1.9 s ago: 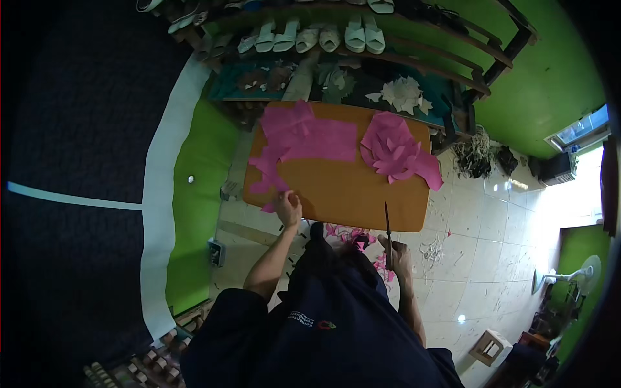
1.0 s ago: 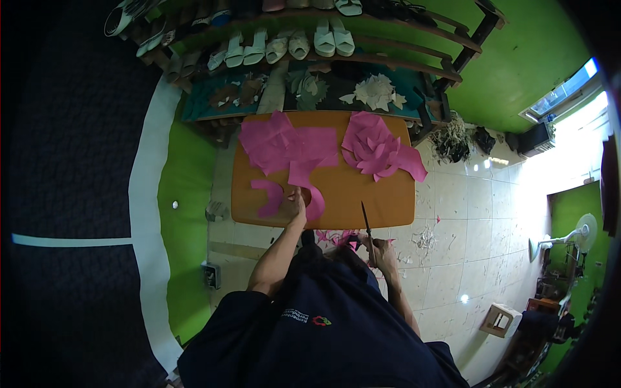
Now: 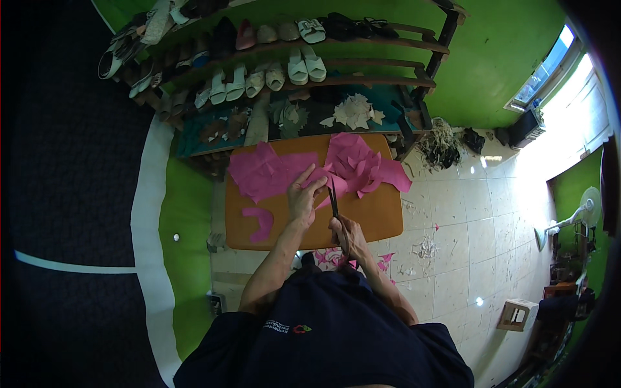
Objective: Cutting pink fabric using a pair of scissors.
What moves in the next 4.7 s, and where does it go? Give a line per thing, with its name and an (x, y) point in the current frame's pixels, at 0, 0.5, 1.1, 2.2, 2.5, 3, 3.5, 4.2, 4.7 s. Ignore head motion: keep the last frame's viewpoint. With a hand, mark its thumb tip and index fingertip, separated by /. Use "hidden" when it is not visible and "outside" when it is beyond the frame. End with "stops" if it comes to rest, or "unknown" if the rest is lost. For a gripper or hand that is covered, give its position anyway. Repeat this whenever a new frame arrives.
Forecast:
pink fabric piece: (326, 184) (323, 183) (305, 177) (301, 171) (300, 172) (301, 172) (303, 163) (306, 173) (314, 177)
left hand: (324, 181)/(315, 166) (322, 184)/(313, 167) (310, 179)/(298, 163) (309, 179)/(295, 159) (310, 181)/(299, 160) (317, 189)/(305, 163) (315, 190)/(304, 159) (305, 189)/(306, 168) (313, 199)/(315, 171)
right hand: (334, 220)/(334, 230) (328, 216)/(341, 228) (323, 214)/(332, 227) (319, 214)/(333, 229) (319, 220)/(333, 231) (321, 214)/(338, 230) (323, 218)/(342, 233) (330, 226)/(352, 239) (330, 222)/(347, 239)

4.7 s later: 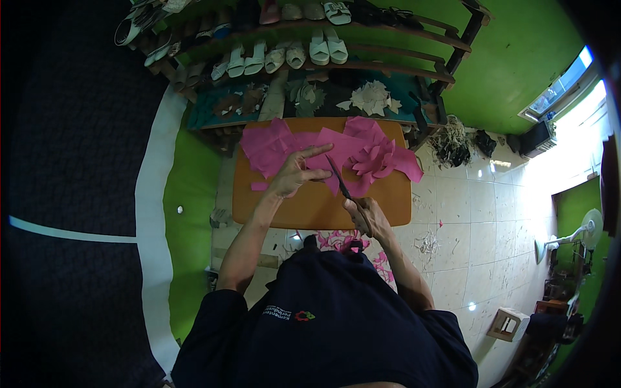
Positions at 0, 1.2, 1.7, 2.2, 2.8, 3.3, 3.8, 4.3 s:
pink fabric piece: (332, 153) (333, 161) (333, 158) (327, 165) (329, 169) stops
right hand: (343, 201)/(358, 221) (344, 195)/(355, 214) (342, 195)/(354, 215) (346, 201)/(356, 220) (344, 197)/(354, 217) (347, 197)/(353, 216) (347, 193)/(350, 212) (342, 196)/(345, 210)

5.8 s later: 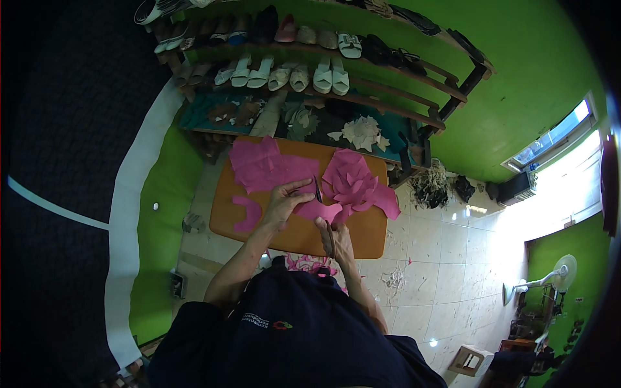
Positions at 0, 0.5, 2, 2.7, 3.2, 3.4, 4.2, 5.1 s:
long dark scissors: (324, 215) (322, 214) (312, 243) (316, 230) (321, 213) (320, 211) (323, 213) (326, 208)
pink fabric piece: (312, 199) (308, 206) (264, 210) (290, 187) (302, 173) (300, 173) (311, 186) (311, 185)
left hand: (312, 198)/(311, 182) (312, 207)/(313, 190) (259, 207)/(258, 196) (288, 192)/(287, 182) (311, 189)/(307, 173) (310, 189)/(307, 173) (315, 193)/(311, 175) (318, 195)/(313, 176)
right hand: (317, 219)/(327, 238) (318, 220)/(324, 236) (306, 249)/(315, 260) (309, 237)/(318, 248) (314, 222)/(321, 236) (313, 221)/(321, 236) (314, 219)/(321, 237) (320, 214)/(322, 232)

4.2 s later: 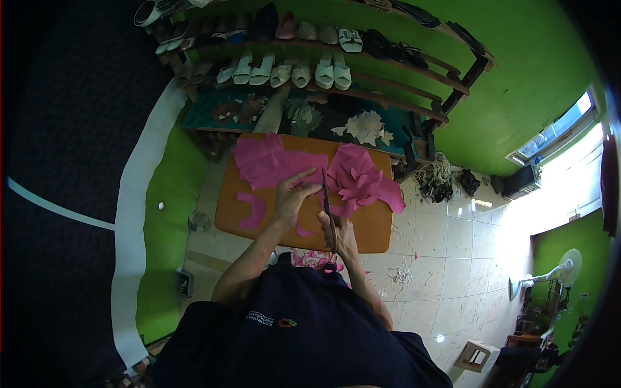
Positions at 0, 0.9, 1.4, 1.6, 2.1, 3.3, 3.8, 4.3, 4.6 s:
pink fabric piece: (314, 180) (315, 180) (313, 179) (312, 180) (314, 183) (309, 186) (303, 188) stops

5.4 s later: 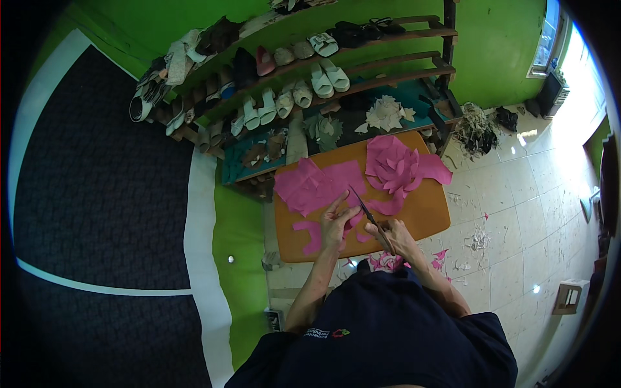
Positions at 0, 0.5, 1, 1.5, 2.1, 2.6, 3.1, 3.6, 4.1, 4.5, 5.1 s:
long dark scissors: (368, 214) (368, 215) (368, 216) (372, 217) (398, 234) (428, 246) (418, 241) (407, 235) (407, 235) (408, 235) (419, 230)
pink fabric piece: (350, 207) (353, 205) (352, 206) (358, 209) (377, 214) hidden hidden hidden hidden hidden hidden
left hand: (356, 209)/(348, 192) (357, 211)/(350, 194) (356, 212)/(347, 193) (363, 217)/(352, 196) (374, 227)/(372, 199) (373, 200)/(362, 185) (376, 261)/(370, 243) (386, 270)/(381, 266) (388, 266)/(384, 251) (388, 232)/(383, 230) (390, 215)/(392, 207)
right hand: (365, 226)/(379, 239) (364, 224)/(379, 237) (364, 226)/(377, 240) (365, 225)/(381, 238) (392, 240)/(399, 250) (423, 251)/(426, 270) (411, 247)/(418, 260) (403, 240)/(413, 243) (403, 240)/(412, 242) (408, 241)/(414, 240) (414, 237)/(423, 253)

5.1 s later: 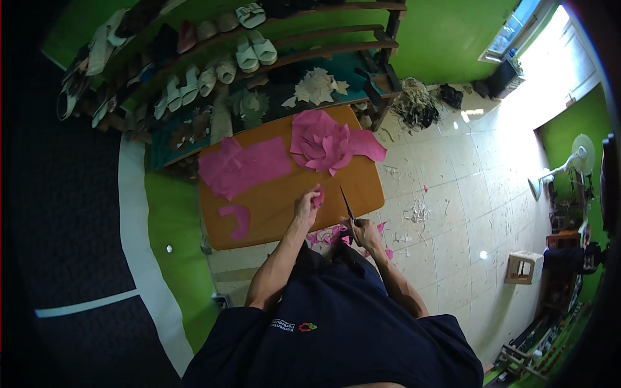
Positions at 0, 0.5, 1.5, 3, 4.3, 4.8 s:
long dark scissors: (349, 211) (309, 194) (290, 191) (289, 185) stops
curved pink fabric cutout: (318, 197) (268, 143) (251, 143) (255, 150) (261, 155) (261, 157)
left hand: (318, 195)/(320, 187) (278, 159)/(269, 144) (264, 163)/(250, 145) (265, 165)/(253, 149) (270, 168)/(261, 153) (268, 169)/(259, 152)
right hand: (344, 219)/(356, 235) (305, 210)/(317, 216) (278, 206)/(303, 214) (280, 200)/(300, 208) (276, 195)/(294, 201) (279, 194)/(302, 206)

